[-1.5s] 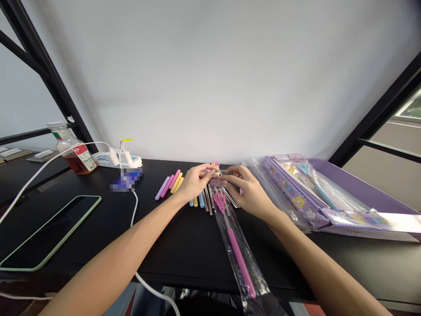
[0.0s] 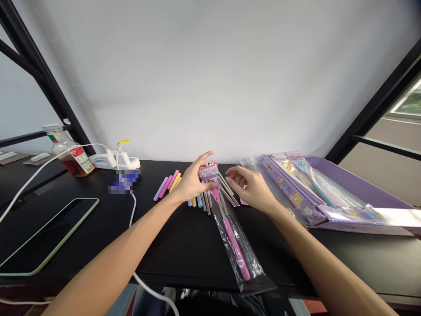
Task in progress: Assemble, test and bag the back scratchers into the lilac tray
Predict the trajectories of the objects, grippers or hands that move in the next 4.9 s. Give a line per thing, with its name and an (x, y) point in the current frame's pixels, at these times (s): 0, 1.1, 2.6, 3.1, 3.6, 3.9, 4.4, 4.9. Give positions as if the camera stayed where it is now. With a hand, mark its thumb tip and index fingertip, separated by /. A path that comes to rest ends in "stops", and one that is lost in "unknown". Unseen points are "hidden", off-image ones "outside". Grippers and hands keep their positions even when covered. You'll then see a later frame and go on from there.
pink back scratcher in clear bag: (230, 232) (276, 161) (310, 179) stops
lilac handle grip: (160, 189) (160, 189) (160, 189) (160, 189) (160, 189) (158, 194) (169, 192) (171, 175)
left hand: (219, 184)/(213, 153) (257, 159)/(249, 150) (235, 172)/(236, 167) (194, 181)/(187, 184) (176, 179)/(169, 178) (177, 181)/(171, 181) (169, 190)/(174, 182) (176, 172)/(180, 161)
right hand: (228, 179)/(226, 177) (272, 160)/(273, 162) (251, 164)/(249, 166) (242, 194)/(241, 189) (224, 183)/(229, 181) (221, 188)/(225, 186) (217, 184)/(219, 186) (221, 172)/(224, 176)

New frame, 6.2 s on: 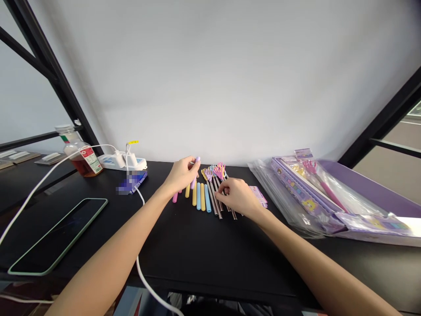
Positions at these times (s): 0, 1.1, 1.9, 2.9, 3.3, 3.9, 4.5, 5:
lilac handle grip: (195, 171) (191, 173) (204, 176) (201, 173) (204, 174) (209, 173) (199, 173) (211, 180)
telescopic rod with lilac claw: (216, 193) (230, 180) (243, 166) (237, 170) (236, 171) (237, 173) (220, 167) (233, 178)
left hand: (201, 160)/(198, 170) (196, 170)/(191, 178) (214, 178)/(214, 177) (211, 174)/(212, 176) (215, 175)/(214, 178) (220, 174)/(219, 170) (207, 171)/(210, 168) (222, 182)/(220, 179)
right hand: (220, 191)/(221, 196) (227, 182)/(228, 179) (238, 167)/(242, 166) (247, 164)/(251, 177) (240, 167)/(243, 178) (239, 163)/(242, 177) (239, 178)/(242, 181) (229, 182)/(228, 180)

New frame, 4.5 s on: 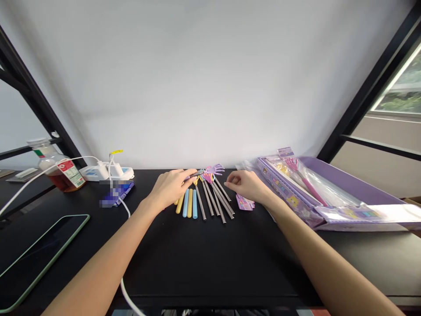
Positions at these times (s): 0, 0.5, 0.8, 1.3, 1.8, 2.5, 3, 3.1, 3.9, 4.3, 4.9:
lilac handle grip: (184, 179) (197, 186) (165, 178) (152, 175) (123, 177) (128, 181) (119, 171) (117, 172) (169, 171) (194, 178) (167, 169)
telescopic rod with lilac claw: (206, 172) (219, 182) (218, 168) (228, 164) (222, 163) (242, 167) (223, 165) (223, 165) (237, 162) (225, 177) (233, 162)
left hand: (193, 176)/(197, 174) (208, 187)/(207, 183) (191, 175)/(192, 178) (187, 171)/(185, 176) (202, 169)/(198, 170) (205, 174)/(194, 176) (182, 169)/(183, 168) (179, 168)/(181, 169) (185, 171)/(184, 172) (206, 180)/(201, 179) (187, 169)/(187, 169)
right hand: (226, 181)/(229, 184) (213, 186)/(213, 184) (236, 161)/(241, 165) (255, 149)/(246, 161) (262, 144)/(253, 158) (243, 151)/(233, 166) (304, 148)/(293, 156) (303, 148)/(296, 158) (266, 151)/(270, 159) (222, 172)/(229, 181) (257, 152)/(259, 159)

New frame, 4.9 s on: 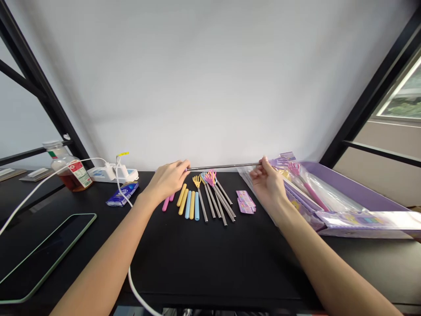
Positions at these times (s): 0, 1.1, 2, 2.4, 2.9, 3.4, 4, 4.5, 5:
lilac handle grip: (171, 170) (115, 168) (129, 184) (165, 172) (183, 179) (202, 183) (170, 168) (125, 172) (115, 165)
telescopic rod with lilac claw: (236, 165) (222, 168) (204, 172) (240, 166) (222, 172) (231, 176) (245, 165) (219, 169) (217, 167)
left hand: (190, 171)/(191, 171) (192, 168)/(190, 170) (201, 174)/(201, 174) (197, 173)/(190, 173) (214, 178)/(209, 173) (215, 183)/(216, 177) (184, 169)/(187, 168) (191, 169)/(197, 171) (185, 166)/(192, 167)
right hand: (259, 156)/(261, 163) (296, 151)/(288, 164) (242, 162)/(245, 170) (287, 151)/(287, 165) (229, 169)/(229, 177) (223, 176)/(223, 176) (278, 152)/(272, 162) (281, 153)/(270, 165) (287, 154)/(269, 165)

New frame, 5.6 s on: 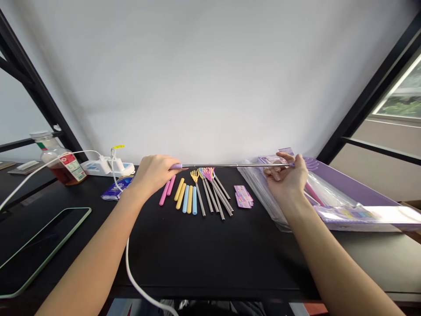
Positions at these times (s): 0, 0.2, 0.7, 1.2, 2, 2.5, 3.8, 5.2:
lilac handle grip: (168, 167) (170, 165) (201, 175) (206, 178) (207, 181) (215, 193) (247, 186) (229, 178)
telescopic rod with lilac claw: (249, 165) (243, 164) (232, 172) (231, 165) (230, 169) (222, 155) (217, 185) (203, 166)
clear plastic sleeve bag: hidden hidden hidden hidden (273, 191) (236, 194) (192, 169) (193, 163)
left hand: (177, 166)/(175, 172) (182, 166)/(180, 172) (211, 176)/(209, 175) (216, 177)/(218, 175) (217, 180)/(217, 179) (222, 175)/(223, 180) (192, 158)/(192, 158) (207, 170)/(209, 157)
right hand: (296, 154)/(281, 155) (276, 150)/(258, 153) (231, 158)/(219, 157) (250, 155)/(249, 166) (273, 182)/(267, 176) (228, 179)/(229, 180) (237, 187)/(240, 192) (226, 177)/(230, 175)

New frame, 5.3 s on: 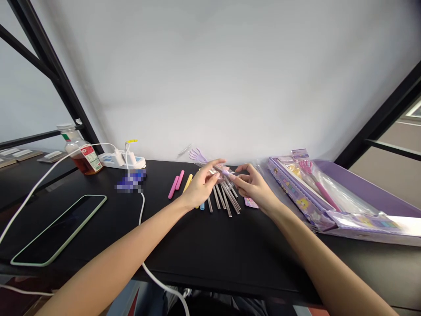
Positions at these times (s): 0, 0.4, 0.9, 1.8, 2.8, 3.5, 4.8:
lilac handle grip: (232, 176) (218, 170) (221, 174) (218, 174) (217, 186) (170, 186) (168, 185)
telescopic rod with lilac claw: (207, 162) (191, 152) (208, 150) (203, 149) (243, 173) (214, 184) (213, 185)
clear plastic sleeve bag: (200, 159) (178, 144) (213, 161) (209, 162) (230, 178) (201, 184) (197, 185)
small pink and lilac label card: hidden hidden hidden hidden (252, 194) (252, 194) (250, 184)
left hand: (222, 173)/(226, 160) (206, 165)/(208, 156) (226, 178)/(230, 177) (228, 178)/(226, 180) (202, 188)/(216, 179) (221, 190)/(218, 182) (218, 190)/(209, 188)
right hand: (231, 174)/(237, 174) (232, 183)/(234, 176) (225, 190)/(239, 178) (228, 184)/(235, 180) (255, 159)/(257, 161) (251, 173)/(256, 178) (249, 182)/(255, 184)

